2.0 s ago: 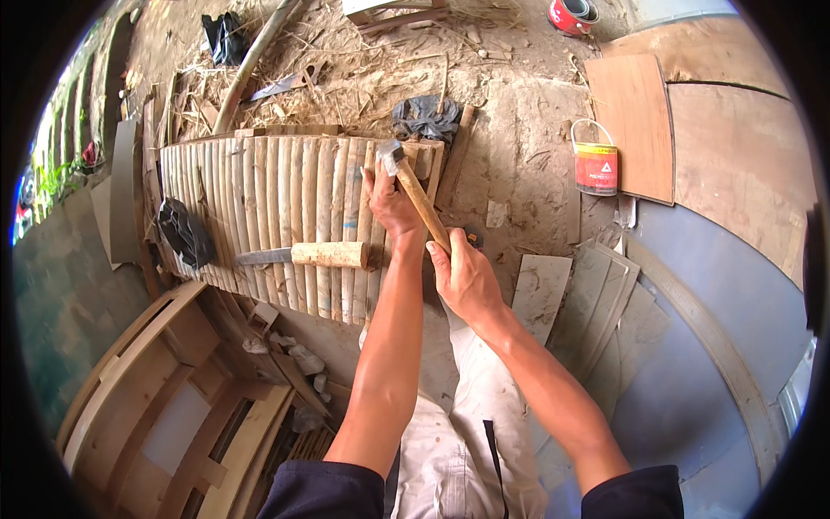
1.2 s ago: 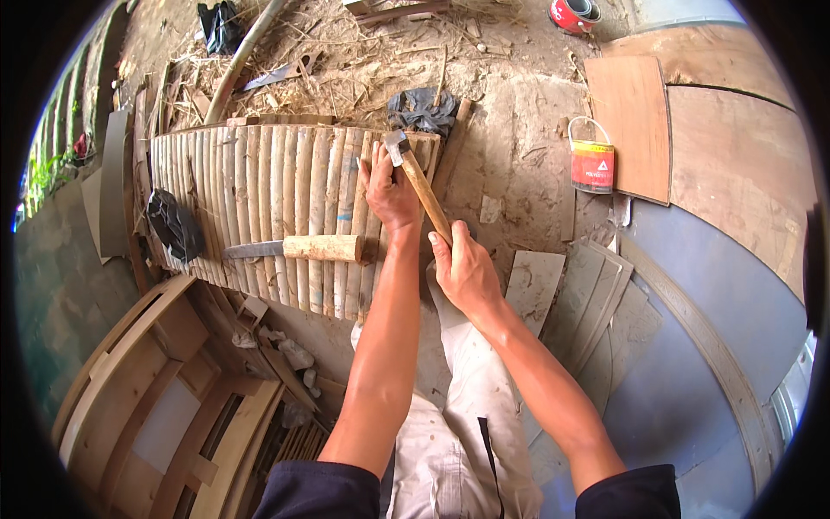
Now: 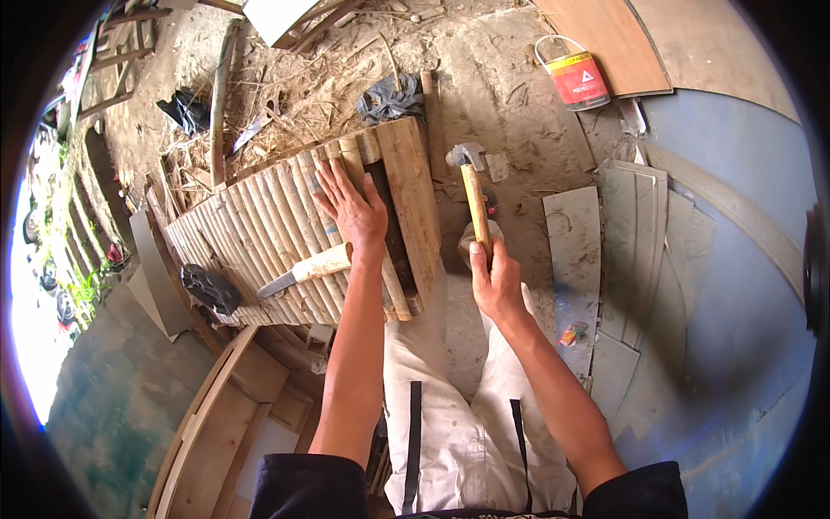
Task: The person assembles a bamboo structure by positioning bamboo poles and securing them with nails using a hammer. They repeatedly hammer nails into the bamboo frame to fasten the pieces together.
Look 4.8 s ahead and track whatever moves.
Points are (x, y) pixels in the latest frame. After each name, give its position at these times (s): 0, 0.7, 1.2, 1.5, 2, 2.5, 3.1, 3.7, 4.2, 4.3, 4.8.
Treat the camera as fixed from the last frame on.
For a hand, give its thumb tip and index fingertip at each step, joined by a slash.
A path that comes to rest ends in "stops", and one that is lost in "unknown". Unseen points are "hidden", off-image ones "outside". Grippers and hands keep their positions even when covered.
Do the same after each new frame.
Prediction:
claw hammer with wooden handle: (475, 202) (399, 175) (399, 177) (395, 170) (397, 170) (385, 179) (451, 225) (402, 180) (413, 163) (414, 158) (353, 241)
left hand: (368, 175)/(331, 160) (366, 178)/(343, 159) (382, 175)/(349, 157) (380, 176)/(351, 155) unknown
right hand: (471, 244)/(480, 248) (407, 215)/(421, 220) (408, 217)/(424, 218) (400, 221)/(418, 224) (393, 219)/(413, 223) (397, 215)/(418, 216) (412, 268)/(433, 268) (410, 221)/(430, 222) (423, 203)/(442, 213) (427, 206)/(446, 215) (361, 280)/(388, 276)

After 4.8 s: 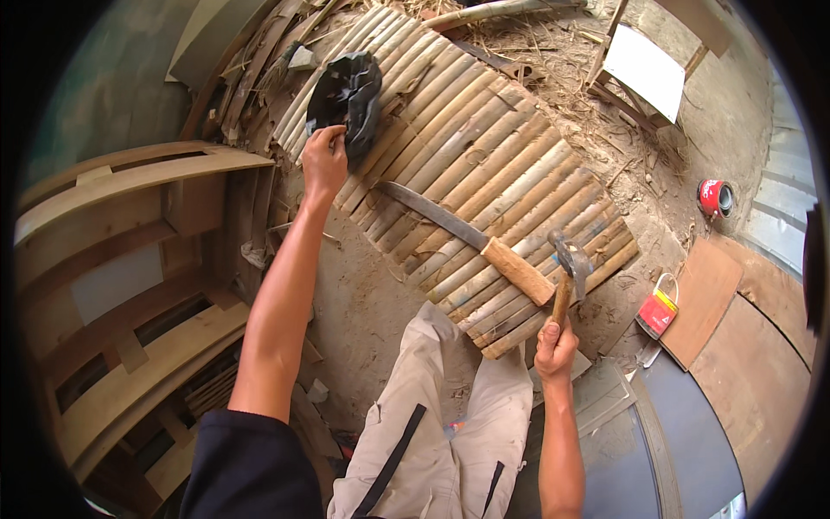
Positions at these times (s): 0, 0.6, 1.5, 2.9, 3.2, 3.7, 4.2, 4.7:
claw hammer with wooden handle: (564, 288) (564, 312) (502, 376) (437, 339) (448, 332) (409, 291) (419, 300) (429, 309)
left hand: (344, 137)/(344, 127) (340, 113)/(334, 112) (416, 234)/(420, 228) (353, 238)/(347, 228) (328, 141)/(323, 136) (350, 129)/(356, 119) (354, 125)/(355, 112) (352, 116)/(348, 113)
right hand: (551, 322)/(545, 329) (538, 343)/(518, 349) (493, 389)/(465, 392) (429, 363)/(408, 376) (441, 351)/(417, 362) (402, 318)/(377, 331) unknown

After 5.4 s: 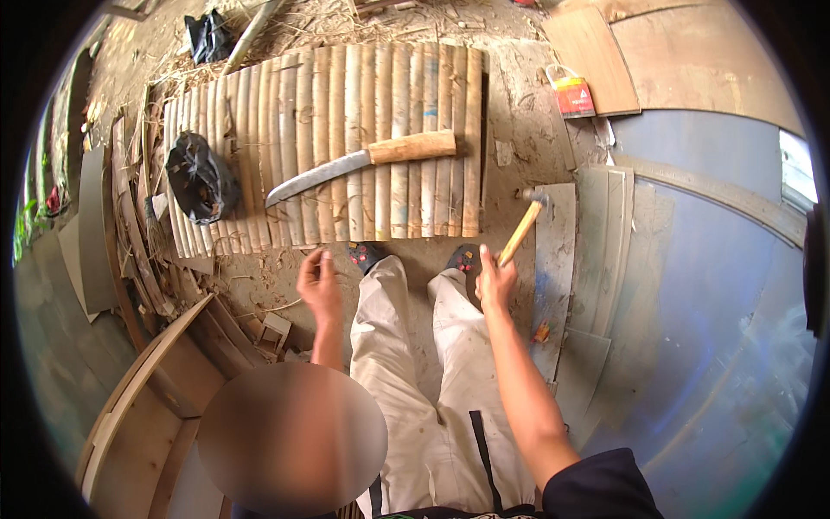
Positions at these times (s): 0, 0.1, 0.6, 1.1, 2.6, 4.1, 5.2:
claw hammer with wooden handle: (520, 231) (520, 219) (487, 215) (490, 212) (495, 234) (508, 255) (497, 257)
small metal nail: (322, 257) (370, 252) (459, 188) (458, 220) (461, 223) (463, 222) hidden
left hand: (326, 252)/(325, 247) (372, 249)/(371, 245) (464, 192)/(460, 186) (456, 223)/(452, 217) (459, 225)/(459, 221) (462, 225)/(460, 221) (471, 235)/(439, 207)
right hand: (482, 246)/(490, 261) (480, 233)/(491, 246) (464, 227)/(470, 247) (463, 226)/(464, 239) (491, 266)/(491, 277) (510, 285)/(504, 299) (503, 286)/(500, 298)

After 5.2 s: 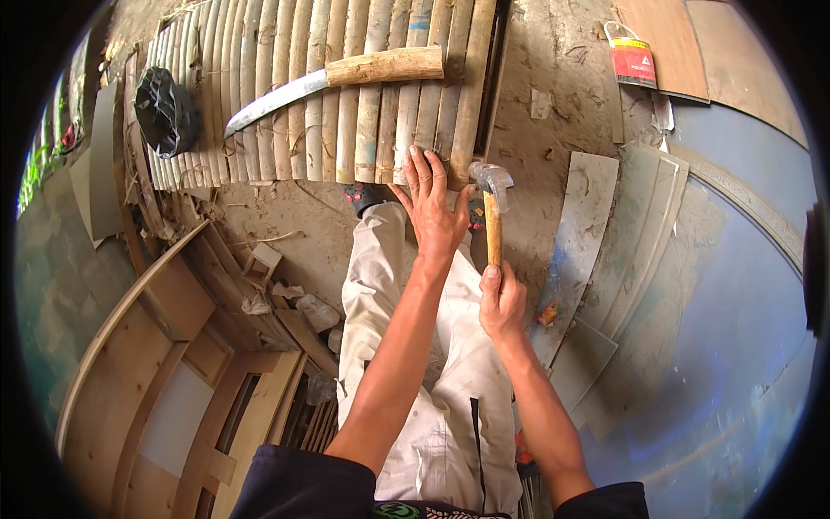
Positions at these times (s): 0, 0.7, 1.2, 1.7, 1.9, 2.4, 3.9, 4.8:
claw hammer with wooden handle: (493, 226) (496, 226) (497, 226) (489, 228) (501, 239) (492, 236) (466, 251) (461, 247)
left hand: (468, 190)/(427, 148) (477, 191)/(383, 154) (471, 192)/(385, 150) unknown
right hand: (490, 266)/(487, 279) (498, 263)/(496, 276) (498, 262)/(499, 269) (495, 268)/(501, 275) (497, 270)/(501, 273) (495, 270)/(504, 275) (480, 275)/(493, 278) (479, 267)/(492, 273)

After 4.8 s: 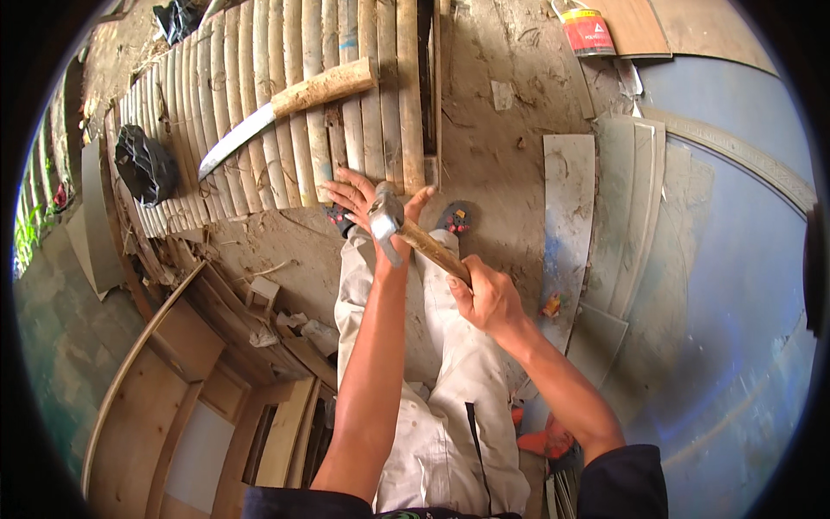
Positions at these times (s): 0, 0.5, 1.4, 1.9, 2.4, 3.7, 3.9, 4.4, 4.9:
claw hammer with wooden handle: (431, 249) (431, 232) (479, 236) (436, 265) (445, 240) (405, 269) (411, 246) (421, 244) (416, 284)
left hand: (438, 195)/(338, 170) (435, 193)/(338, 171) (395, 179)/(359, 151) (449, 99)/(456, 68) (435, 105)/(445, 91) (437, 106)/(446, 100) stops
right hand: (450, 266)/(467, 270) (450, 268)/(470, 269) (467, 270)/(466, 282) (438, 283)/(445, 292) (437, 269)/(425, 285) (413, 280)/(436, 288) (413, 282)/(437, 290) (423, 275)/(447, 285) (435, 273)/(457, 277)

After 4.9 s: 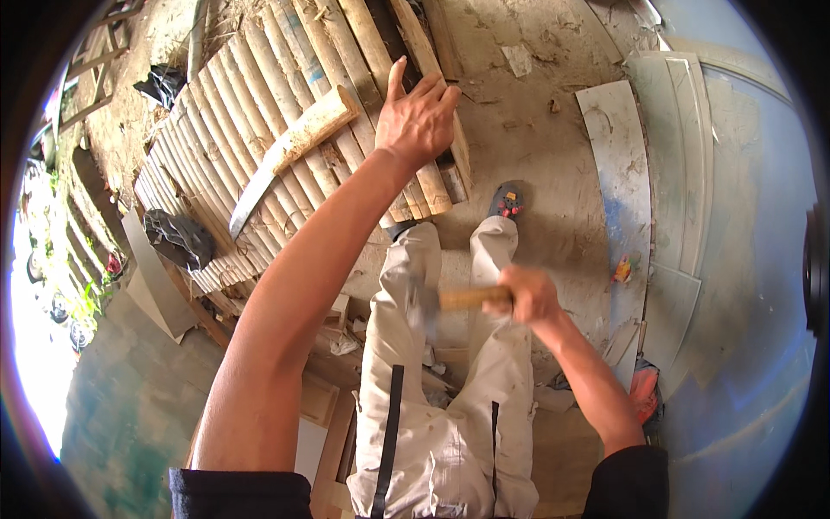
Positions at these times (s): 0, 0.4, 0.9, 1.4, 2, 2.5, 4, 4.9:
claw hammer with wooden handle: (464, 298) (481, 227) (441, 299) (448, 276) (466, 303) (464, 303) (450, 211) (451, 217)
left hand: (443, 105)/(448, 98) (439, 105)/(451, 93) (438, 104)/(449, 90) (444, 110)/(449, 101) (455, 119)/(453, 109) (463, 108)/(452, 105) (467, 114)/(460, 113) (464, 117)/(457, 114)
right hand: (481, 286)/(507, 281) (490, 271)/(513, 268) (478, 312)/(502, 289) (456, 328)/(449, 321) (454, 337)/(460, 313) (420, 337)/(450, 316) (473, 151)/(476, 186) (483, 153)/(476, 192)

